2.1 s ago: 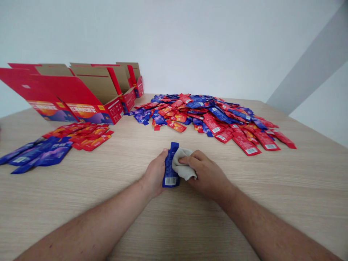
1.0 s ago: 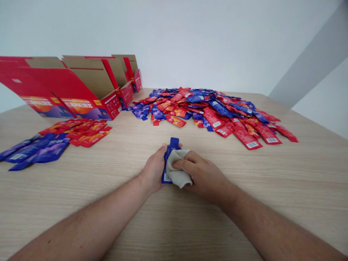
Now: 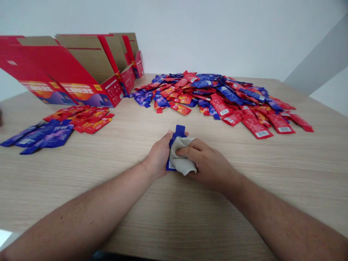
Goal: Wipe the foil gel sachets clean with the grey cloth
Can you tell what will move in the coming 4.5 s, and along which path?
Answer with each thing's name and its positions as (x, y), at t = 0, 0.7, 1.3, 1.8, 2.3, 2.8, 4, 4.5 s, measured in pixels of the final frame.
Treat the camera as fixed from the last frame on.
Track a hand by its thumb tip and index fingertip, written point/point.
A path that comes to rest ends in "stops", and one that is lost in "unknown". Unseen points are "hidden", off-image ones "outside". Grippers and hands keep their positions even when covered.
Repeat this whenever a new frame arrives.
purple foil gel sachet: (173, 148) (175, 149) (180, 158) (182, 158) (181, 156) (180, 153) stops
grey cloth: (182, 155) (185, 148) (197, 149) (198, 147) (197, 147) (186, 149) (191, 143) (184, 156)
left hand: (172, 132)/(189, 133) (170, 131)/(188, 132) (181, 137)/(192, 145) (181, 138)/(193, 147) (180, 138)/(191, 143) (177, 134)/(189, 138) (176, 132)/(194, 138) (177, 132)/(194, 141)
right hand: (185, 167)/(176, 153) (186, 159)/(180, 146) (188, 151)/(188, 144) (190, 148)/(190, 142) (189, 147)/(189, 141) (191, 156)/(182, 146) (193, 154)/(185, 143) (187, 165)/(178, 154)

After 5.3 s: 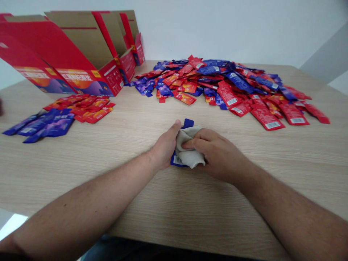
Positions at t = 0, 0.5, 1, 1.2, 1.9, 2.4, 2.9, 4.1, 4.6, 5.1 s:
grey cloth: (189, 147) (194, 135) (188, 146) (195, 135) (189, 142) (184, 157) (187, 146) (192, 155) (199, 134) (185, 153)
left hand: (181, 122)/(199, 132) (180, 119)/(202, 131) (180, 120)/(202, 131) (180, 119)/(202, 131) (179, 119)/(201, 129) (177, 117)/(199, 127) (178, 118)/(199, 127) (177, 123)/(188, 123) (186, 128)/(193, 135) (181, 122)/(194, 134)
right hand: (192, 159)/(182, 150) (195, 147)/(187, 134) (192, 155)/(183, 142) (195, 146)/(188, 134) (191, 155)/(183, 142) (187, 167)/(178, 158) (190, 159)/(181, 147) (196, 165)/(187, 161) (199, 144)/(192, 131) (187, 164)/(177, 153)

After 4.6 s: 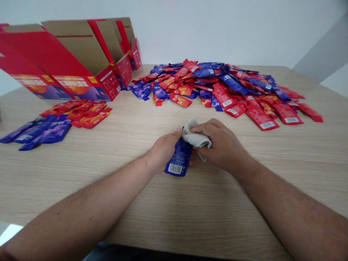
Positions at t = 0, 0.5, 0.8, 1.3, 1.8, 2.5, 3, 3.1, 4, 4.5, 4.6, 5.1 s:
purple foil gel sachet: (181, 153) (176, 152) (175, 146) (180, 152) (176, 154) (177, 153) (179, 147) (181, 147) (180, 146) (177, 143) (179, 140) (177, 143)
grey cloth: (195, 136) (182, 156) (185, 166) (198, 131) (206, 130) (195, 142) (193, 140) (195, 139) (186, 150) (185, 148) (183, 159) (185, 151)
left hand: (182, 131)/(189, 138) (177, 125)/(190, 137) (175, 129)/(185, 130) (179, 130)/(193, 137) (178, 117)/(178, 131) (182, 126)/(175, 124) (182, 127)/(185, 132) (182, 128)/(190, 133) (175, 122)/(192, 133) (172, 121)/(192, 129) stops
right hand: (195, 146)/(188, 134) (185, 166)/(174, 156) (192, 176)/(180, 174) (199, 136)/(193, 126) (200, 130)/(201, 124) (192, 149)/(187, 137) (188, 144)/(189, 138) (188, 141)/(191, 137) (189, 158)/(180, 148) (188, 163)/(179, 150) (187, 166)/(178, 156) (188, 164)/(178, 151)

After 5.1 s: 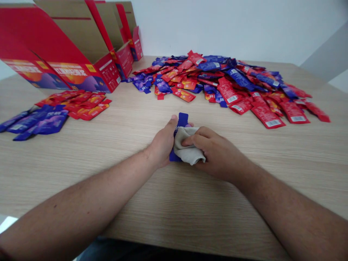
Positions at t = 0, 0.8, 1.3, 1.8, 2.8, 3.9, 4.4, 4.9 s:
left hand: (175, 116)/(195, 125) (176, 116)/(195, 124) (176, 116)/(194, 126) (177, 116)/(195, 126) (180, 115)/(196, 130) (178, 115)/(196, 128) (165, 112)/(179, 120) (174, 118)/(194, 126)
right hand: (189, 160)/(180, 146) (191, 159)/(182, 145) (190, 161)/(180, 149) (190, 161)/(181, 149) (192, 156)/(183, 143) (189, 164)/(180, 152) (188, 156)/(183, 145) (189, 149)/(184, 138)

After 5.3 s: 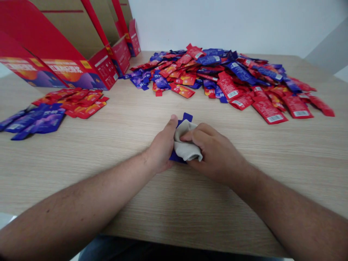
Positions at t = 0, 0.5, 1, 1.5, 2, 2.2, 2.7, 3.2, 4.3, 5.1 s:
purple foil gel sachet: (181, 140) (178, 136) (177, 133) (175, 135) (175, 134) (175, 134) (178, 137) (178, 138) (181, 142) (180, 142)
grey cloth: (186, 142) (183, 150) (185, 150) (187, 143) (188, 147) (192, 146) (184, 144) (186, 140) (195, 129) (189, 137)
left hand: (176, 117)/(194, 127) (175, 115)/(194, 124) (174, 116)/(190, 122) (173, 115)/(188, 121) (171, 114)/(186, 120) (171, 114)/(185, 119) (174, 114)/(193, 120) (174, 113)/(195, 121) (178, 115)/(198, 125) (176, 114)/(195, 126)
right hand: (188, 153)/(182, 142) (186, 161)/(178, 149) (188, 160)/(179, 150) (189, 158)/(179, 147) (194, 158)/(185, 149) (194, 157)/(187, 150) (186, 155)/(178, 142) (188, 152)/(180, 140) (194, 141)/(188, 128) (191, 148)/(184, 135)

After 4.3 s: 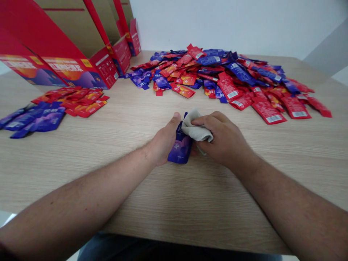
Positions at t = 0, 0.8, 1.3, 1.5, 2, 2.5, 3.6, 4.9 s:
purple foil gel sachet: (181, 141) (181, 141) (180, 141) (181, 141) (181, 141) (183, 144) (181, 137) (174, 130)
grey cloth: (196, 128) (189, 136) (191, 133) (190, 136) (188, 139) (199, 124) (194, 127) (189, 145)
left hand: (179, 115)/(198, 124) (177, 114)/(196, 126) (177, 113)/(195, 123) (177, 114)/(196, 124) (179, 114)/(200, 127) (182, 113)/(199, 137) (177, 119)/(187, 122) (170, 112)/(184, 113)
right hand: (195, 141)/(188, 128) (192, 148)/(185, 135) (192, 145)/(186, 132) (193, 147)/(185, 134) (191, 148)/(183, 136) (198, 135)/(192, 122) (195, 137)/(190, 124) (190, 157)/(184, 150)

